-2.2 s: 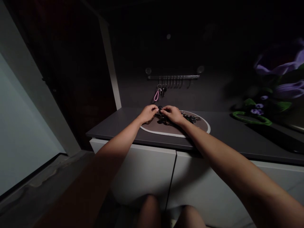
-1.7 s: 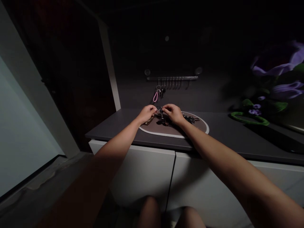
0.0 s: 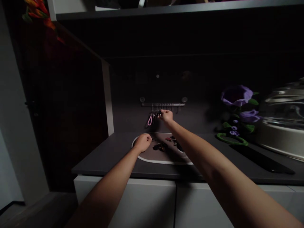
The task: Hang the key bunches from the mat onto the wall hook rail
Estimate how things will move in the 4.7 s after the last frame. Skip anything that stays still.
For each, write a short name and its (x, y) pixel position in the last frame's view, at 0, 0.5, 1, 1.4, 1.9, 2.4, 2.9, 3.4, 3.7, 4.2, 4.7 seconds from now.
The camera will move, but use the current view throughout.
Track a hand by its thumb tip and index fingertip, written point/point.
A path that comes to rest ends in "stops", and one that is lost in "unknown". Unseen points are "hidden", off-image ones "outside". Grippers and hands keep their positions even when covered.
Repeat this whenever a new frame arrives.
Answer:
key bunch with brown strap: (145, 147) (145, 147) (145, 147) (145, 147) (145, 147) (148, 142) (149, 141) (150, 140) (150, 139) stops
left hand: (150, 139)/(152, 142) (150, 139)/(151, 141) (149, 139)/(151, 140) (148, 137)/(149, 138) (147, 137)/(148, 136) (150, 142)/(148, 139) (147, 139)/(147, 142) (146, 134)/(148, 135) (148, 132)/(150, 133) (149, 130)/(151, 132) (150, 131)/(152, 132)
right hand: (161, 110)/(161, 111) (161, 110)/(160, 110) (161, 113)/(162, 113) (159, 117)/(161, 115) (158, 126)/(157, 124) (157, 135)/(156, 133) (157, 137)/(155, 136) (156, 136)/(155, 135) (153, 137)/(154, 135) (153, 135)/(153, 133) (155, 132)/(156, 132)

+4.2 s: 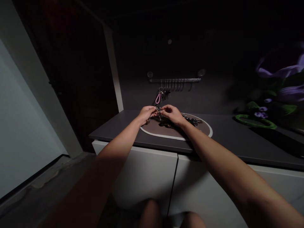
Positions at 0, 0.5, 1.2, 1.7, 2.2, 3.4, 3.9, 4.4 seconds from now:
key bunch with brown strap: (156, 114) (156, 114) (164, 113) (171, 101) (171, 94) (171, 97) stops
left hand: (157, 107)/(159, 109) (158, 108)/(160, 109) (160, 112)/(162, 112) (157, 112)/(158, 114) (156, 112)/(158, 115) (154, 113)/(156, 113) (157, 114)/(159, 112) unknown
right hand: (160, 112)/(161, 110) (163, 109)/(163, 109) (169, 104)/(170, 106) (176, 91)/(175, 95) (177, 84)/(175, 88) (175, 90)/(174, 91) (172, 103)/(172, 101) (169, 112)/(167, 110)

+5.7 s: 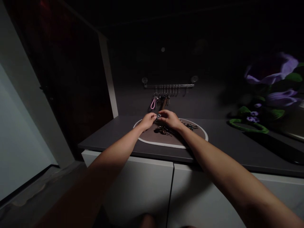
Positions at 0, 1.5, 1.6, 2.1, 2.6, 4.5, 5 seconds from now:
small silver key on ring: (158, 117) (161, 114) (161, 114) (163, 115) (170, 103) (170, 100) (169, 100)
right hand: (160, 119)/(158, 113) (162, 113)/(163, 114) (162, 113)/(164, 114) (165, 110)/(166, 111) (171, 98)/(172, 102) (172, 97)/(171, 96) (166, 111)/(165, 109)

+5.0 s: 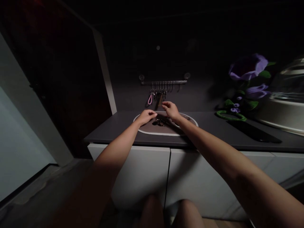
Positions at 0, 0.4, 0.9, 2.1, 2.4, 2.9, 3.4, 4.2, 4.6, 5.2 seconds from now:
key bunch with black fob: (159, 122) (160, 122) (158, 120) (156, 115) (156, 116) (158, 116) (167, 103) (168, 94) stops
left hand: (157, 115)/(157, 115) (157, 120)/(156, 121) (157, 114)/(156, 115) (155, 107)/(153, 108) (156, 108)/(154, 108) (158, 110)/(156, 108) (157, 110)/(155, 108) (160, 114)/(158, 115) stops
right hand: (162, 106)/(162, 103) (164, 113)/(161, 111) (163, 114)/(159, 112) (157, 112)/(157, 111) (158, 110)/(160, 111) (161, 108)/(160, 109) (168, 96)/(169, 98) (170, 86)/(170, 90) (170, 87)/(170, 91) (170, 89)/(170, 92)

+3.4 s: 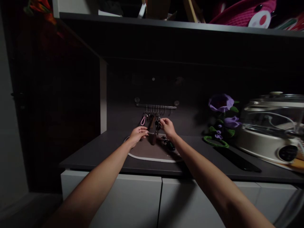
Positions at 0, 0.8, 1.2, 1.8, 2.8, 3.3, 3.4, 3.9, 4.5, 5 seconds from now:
key bunch with black fob: (158, 125) (160, 117) stops
left hand: (149, 132)/(147, 129) (151, 136)/(149, 137) (151, 136)/(149, 137) (151, 136)/(149, 136) (152, 143)/(151, 141) (156, 136)/(156, 136) (159, 133)/(160, 134) (163, 135)/(164, 134) (163, 137)/(164, 138) (161, 132)/(162, 133)
right hand: (160, 119)/(161, 121) (161, 110)/(161, 113) (162, 111)/(161, 114) (161, 113)/(161, 115) (166, 121)/(165, 117) (171, 123)/(170, 123) (173, 127)/(171, 127) (173, 130)/(171, 131) stops

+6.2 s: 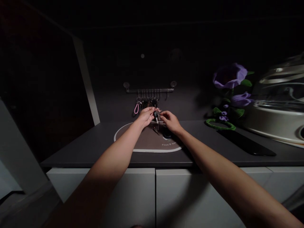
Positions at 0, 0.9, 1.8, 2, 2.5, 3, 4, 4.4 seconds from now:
black and silver key bunch: (156, 117) (157, 119) (162, 120) (161, 117) (159, 103) stops
left hand: (155, 108)/(155, 108) (157, 108)/(156, 109) (161, 117)/(160, 115) (159, 113)/(158, 113) (151, 111)/(152, 111) (151, 111)/(152, 111) (152, 113)/(152, 113) (157, 117)/(158, 116)
right hand: (161, 117)/(160, 115) (160, 118)/(160, 116) (164, 111)/(165, 111) (162, 108)/(164, 108) (160, 95)/(161, 95) (162, 94)/(160, 93) (161, 99)/(162, 98) (164, 106)/(166, 105)

